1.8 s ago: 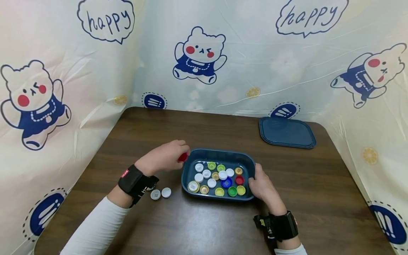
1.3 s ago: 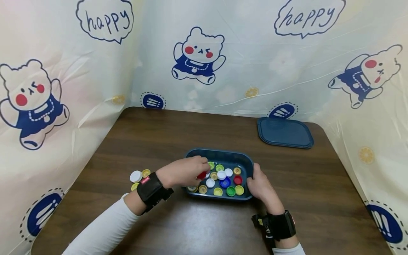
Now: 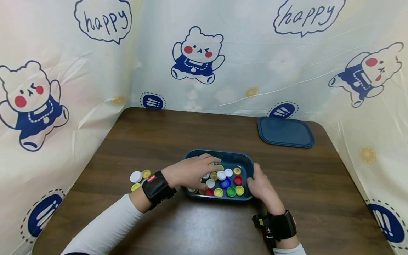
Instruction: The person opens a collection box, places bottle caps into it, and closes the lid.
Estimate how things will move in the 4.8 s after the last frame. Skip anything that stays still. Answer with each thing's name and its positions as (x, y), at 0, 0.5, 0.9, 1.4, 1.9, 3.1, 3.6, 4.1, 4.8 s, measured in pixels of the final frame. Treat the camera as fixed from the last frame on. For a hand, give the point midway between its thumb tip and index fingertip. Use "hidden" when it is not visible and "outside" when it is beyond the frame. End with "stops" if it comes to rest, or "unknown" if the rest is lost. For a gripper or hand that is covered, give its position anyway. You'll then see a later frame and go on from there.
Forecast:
large white bottle cap: (136, 176) (136, 176) (136, 176) (136, 176) (136, 176) (169, 157) (197, 159) (209, 167) (208, 172)
left hand: (209, 180) (187, 166) (164, 162) (143, 166) (136, 175) (165, 160) (194, 163) (204, 172) (209, 175)

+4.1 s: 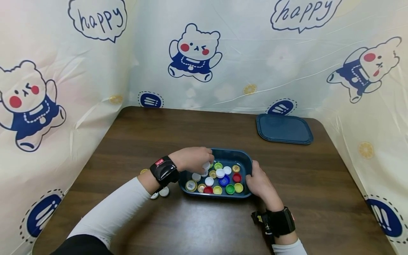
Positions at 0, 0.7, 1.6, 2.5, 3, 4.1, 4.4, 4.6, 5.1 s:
gold bottle cap: (144, 171) (144, 171) (144, 171) (144, 171) (144, 172) (144, 168) (148, 164) (156, 158) (187, 156)
left hand: (202, 170) (207, 173) (172, 160) (142, 174) (142, 177) (142, 172) (144, 167) (153, 162) (185, 161)

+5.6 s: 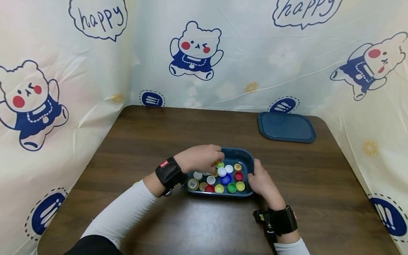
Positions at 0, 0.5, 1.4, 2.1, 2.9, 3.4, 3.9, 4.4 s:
gold bottle cap: (217, 164) (231, 176) (227, 178) stops
large white ringed bottle cap: (148, 181) (148, 181) (148, 181) (148, 181) (149, 181) (149, 178) (163, 166) (200, 163)
left hand: (212, 169) (227, 179) (216, 171) (160, 160) (146, 183) (146, 180) (161, 169) (197, 167)

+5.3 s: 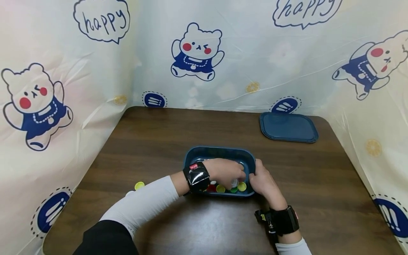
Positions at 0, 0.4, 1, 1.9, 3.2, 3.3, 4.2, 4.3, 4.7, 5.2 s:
yellow bottle cap: (140, 186) (140, 186) (140, 186) (140, 186) (159, 172) (165, 169) (213, 180) (214, 181) (218, 181) (218, 181)
left hand: (230, 186) (231, 184) (206, 168) (145, 180) (156, 176) (163, 174) (208, 186) (210, 186) (216, 183) (197, 171)

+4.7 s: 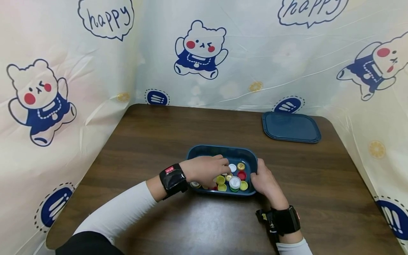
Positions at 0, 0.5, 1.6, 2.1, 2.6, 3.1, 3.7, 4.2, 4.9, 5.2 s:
small white bottle cap: (169, 187) (169, 187) (169, 187) (169, 183) (188, 163) (218, 166) (236, 169) stops
left hand: (218, 182) (200, 170) (169, 188) (167, 187) (185, 168) (215, 172) (232, 173) (236, 171) (193, 165) (167, 168)

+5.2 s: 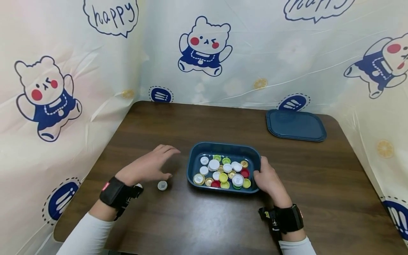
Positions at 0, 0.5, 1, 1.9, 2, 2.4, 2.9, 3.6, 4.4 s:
small white bottle cap: (162, 186) (162, 186) (162, 181) (209, 157) (211, 158) (211, 162) (210, 170) stops
left hand: (171, 165) (163, 184) (160, 185) (206, 163) (208, 164) (208, 168) (206, 176) (202, 166) (152, 176)

